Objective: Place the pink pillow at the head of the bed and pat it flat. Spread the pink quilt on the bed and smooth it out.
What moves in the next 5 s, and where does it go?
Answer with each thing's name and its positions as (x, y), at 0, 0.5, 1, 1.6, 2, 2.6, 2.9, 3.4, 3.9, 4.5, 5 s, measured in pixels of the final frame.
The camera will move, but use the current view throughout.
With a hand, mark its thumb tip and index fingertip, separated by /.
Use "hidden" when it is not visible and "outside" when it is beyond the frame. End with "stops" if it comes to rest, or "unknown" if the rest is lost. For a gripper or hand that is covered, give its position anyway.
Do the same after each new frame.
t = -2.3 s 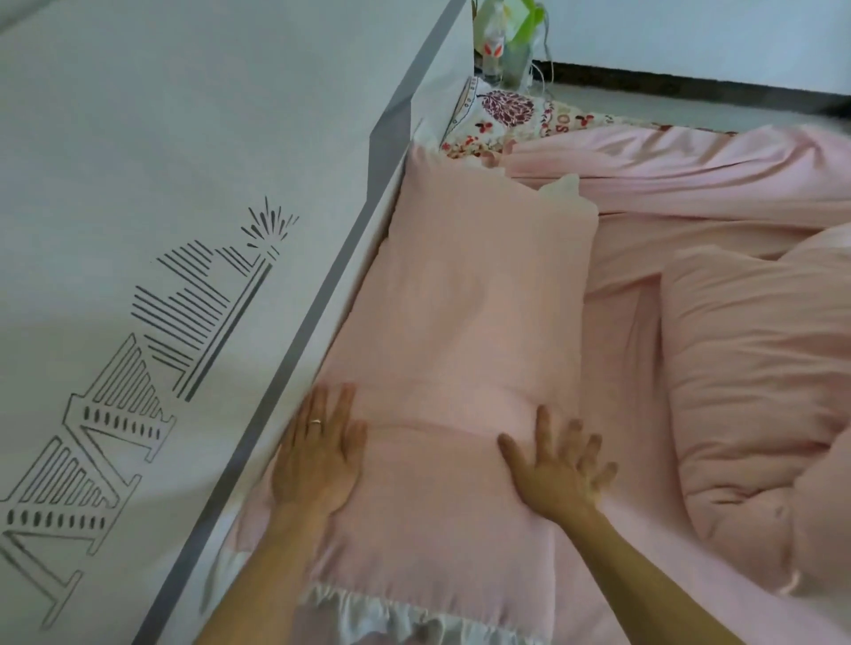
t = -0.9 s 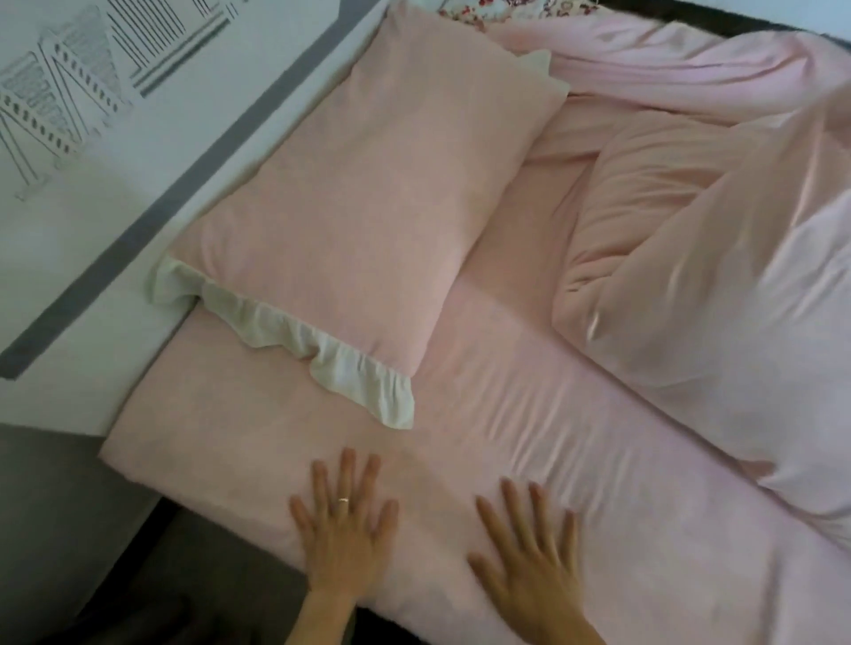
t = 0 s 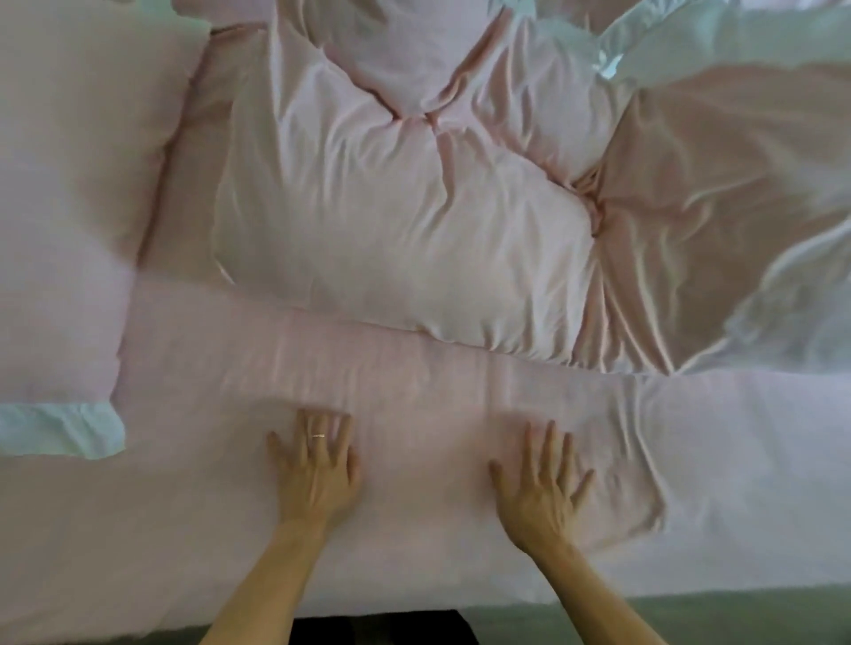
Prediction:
pink quilt with white ruffle: (532, 199) (532, 199) (532, 199) (532, 199) (704, 62) (719, 212) (677, 215) (439, 366) (567, 387) outside outside
left hand: (346, 456)/(340, 435) (429, 462)/(416, 430) (436, 481)/(431, 431) (481, 156)/(495, 102) outside (489, 269)/(462, 284) (326, 525)/(312, 495) outside outside/(165, 516) unknown
right hand: (498, 458)/(539, 424) (711, 513)/(744, 539) (546, 475)/(606, 528) (690, 118)/(705, 132) (716, 33)/outside (649, 387)/(641, 384) (651, 20)/(623, 114) outside/(196, 517) (342, 370)/(414, 364) outside unknown

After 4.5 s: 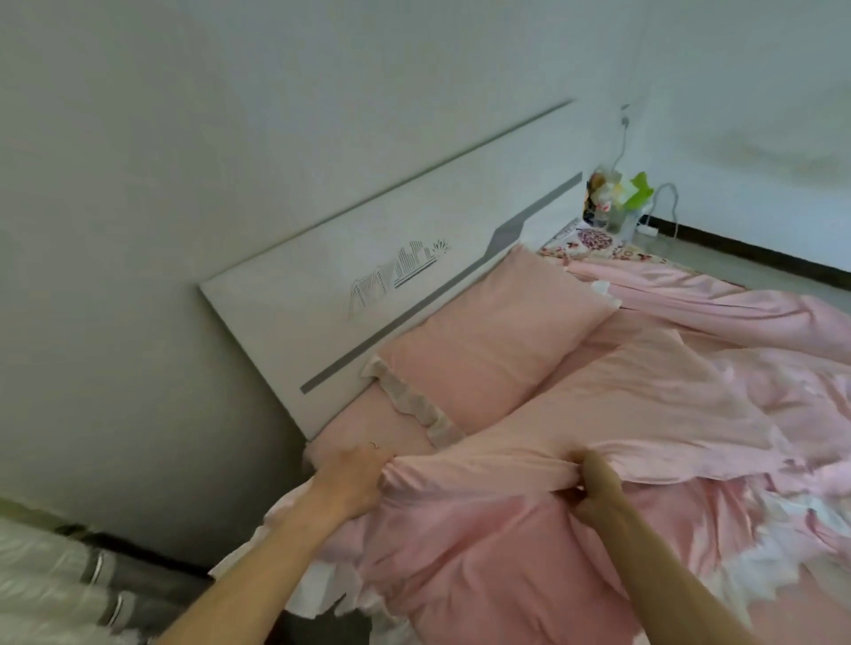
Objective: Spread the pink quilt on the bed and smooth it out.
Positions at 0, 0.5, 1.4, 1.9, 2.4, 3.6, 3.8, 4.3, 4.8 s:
pink quilt with white ruffle: (585, 492) (424, 367) (471, 394) (546, 448) (645, 521) (688, 558) (651, 487) (619, 395) (625, 451)
left hand: (377, 473)/(394, 458) (280, 383)/(282, 360) (346, 418)/(332, 396) unknown
right hand: (565, 464)/(565, 456) (414, 270)/(419, 257) (483, 385)/(527, 386) unknown

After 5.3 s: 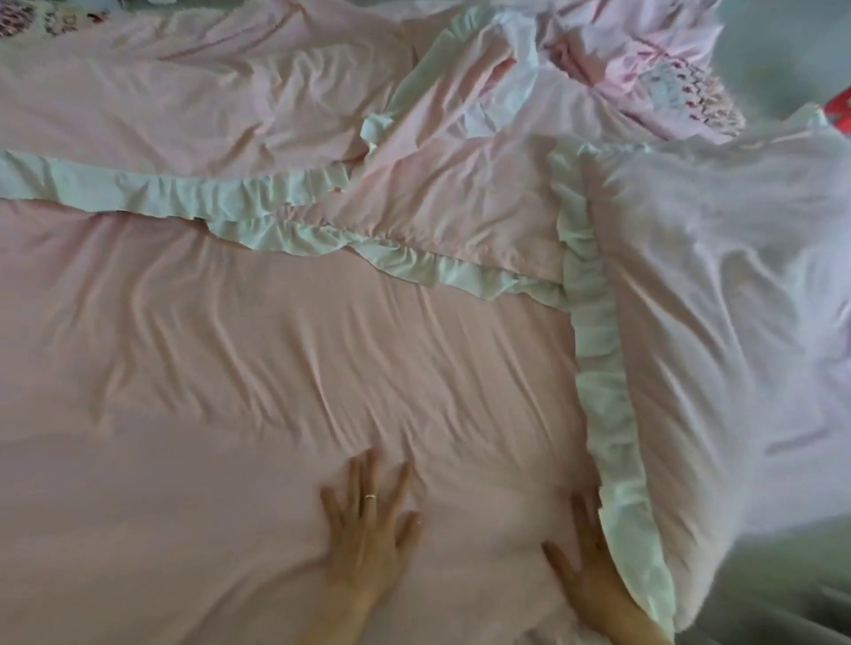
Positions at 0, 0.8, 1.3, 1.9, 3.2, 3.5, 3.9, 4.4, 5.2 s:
pink quilt with white ruffle: (399, 319) (500, 306) (670, 351) (686, 354) (356, 431) (397, 316) stops
left hand: (414, 527)/(400, 481) (548, 471)/(542, 432) (728, 502)/(730, 455) (799, 535)/(790, 491) outside (311, 627)/(297, 610) (276, 613)/(247, 574) (348, 577)/(323, 534) outside
right hand: (542, 533)/(573, 498) (783, 466)/(812, 415) outside outside outside (417, 567)/(433, 537) (565, 560)/(608, 510) (530, 525)/(581, 485) (69, 589)/(100, 514)

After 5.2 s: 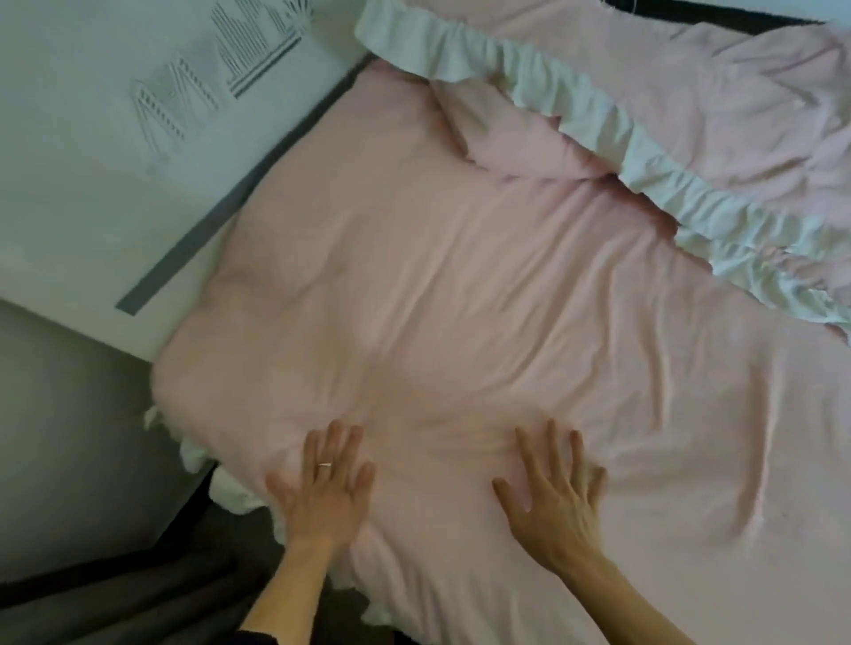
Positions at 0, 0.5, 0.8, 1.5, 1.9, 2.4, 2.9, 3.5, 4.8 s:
pink quilt with white ruffle: (558, 319) (558, 319) (558, 319) (558, 319) (558, 319) (558, 319) (558, 319) (558, 319) outside
left hand: (368, 462)/(350, 424) (284, 396)/(271, 360) (292, 387)/(280, 360) (505, 388)/(471, 360) (798, 577)/(793, 522) outside outside outside outside
right hand: (499, 481)/(521, 432) (347, 394)/(372, 345) (572, 465)/(643, 471) outside outside outside outside outside outside

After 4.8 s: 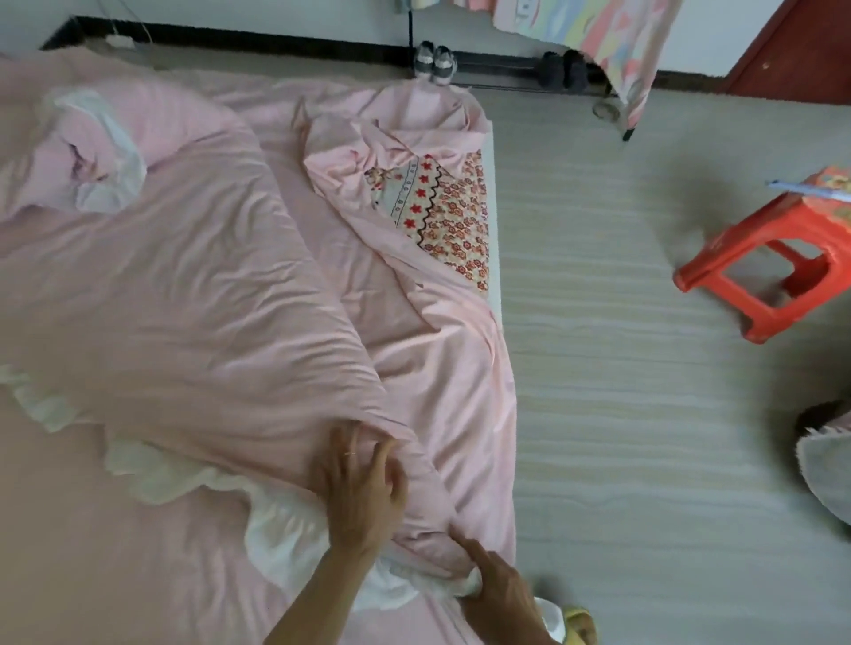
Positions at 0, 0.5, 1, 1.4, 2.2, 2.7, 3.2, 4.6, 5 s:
pink quilt with white ruffle: (173, 359) (66, 439) stops
pink bed sheet: (406, 313) (406, 313) (406, 313) (385, 273) (417, 259) (430, 289) (435, 302) (426, 164) (472, 159)
left hand: (397, 469)/(393, 456) (442, 456)/(407, 425) (430, 418)/(423, 426) (445, 338)/(420, 325) (497, 389)/(512, 407) (497, 441)/(508, 446) (530, 462)/(535, 457) (527, 176)/(533, 183) (569, 152)/(569, 147)
right hand: (454, 582)/(457, 526) (496, 473)/(479, 446) (495, 324)/(497, 307) (458, 273)/(468, 285) (509, 282)/(504, 285) (504, 272)/(508, 284) (534, 305)/(538, 301) (504, 125)/(515, 139) (522, 144)/(518, 146)

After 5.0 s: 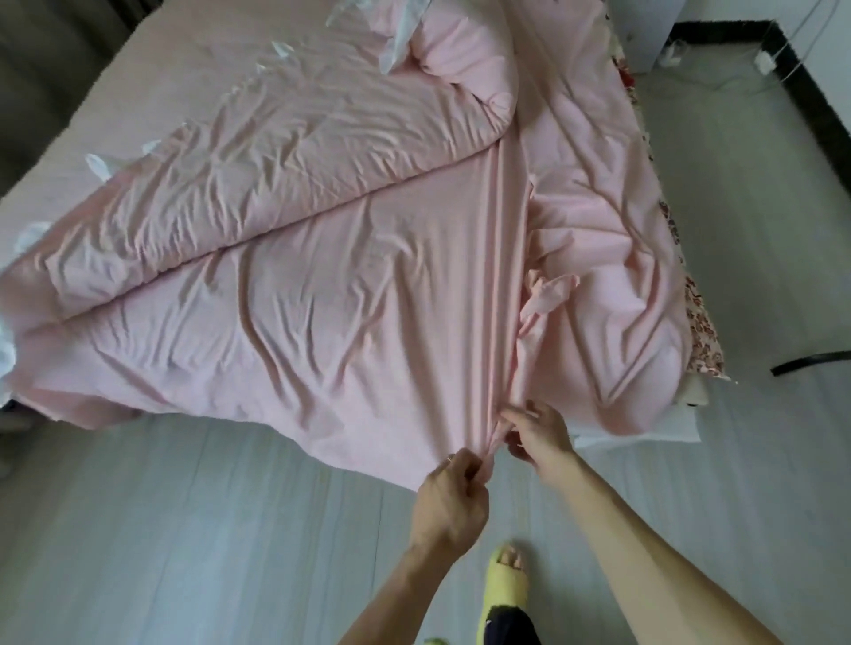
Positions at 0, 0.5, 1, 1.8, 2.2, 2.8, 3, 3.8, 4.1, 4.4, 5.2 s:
pink bed sheet: (412, 306) (432, 303) (518, 273) (499, 276) (486, 274) (497, 311) (499, 247) (499, 247) (499, 247) (499, 247) (509, 267)
left hand: (467, 483)/(474, 482) (501, 506)/(507, 488) (610, 334)/(574, 298) (710, 365)/(668, 374) (715, 410)/(710, 394) (740, 554)/(705, 516) (735, 473)/(692, 455) (707, 287)/(672, 291) (679, 261)/(643, 263) (663, 248)/(630, 254) (667, 249)/(650, 250)
right hand: (501, 409)/(509, 410) (598, 461)/(614, 454) (712, 336)/(705, 355) (728, 388)/(708, 351) (728, 387)/(709, 372) (800, 440)/(769, 449) (782, 414)/(761, 408) (683, 241)/(669, 237) (655, 209)/(645, 205) (642, 187)/(620, 180) (636, 202)/(631, 208)

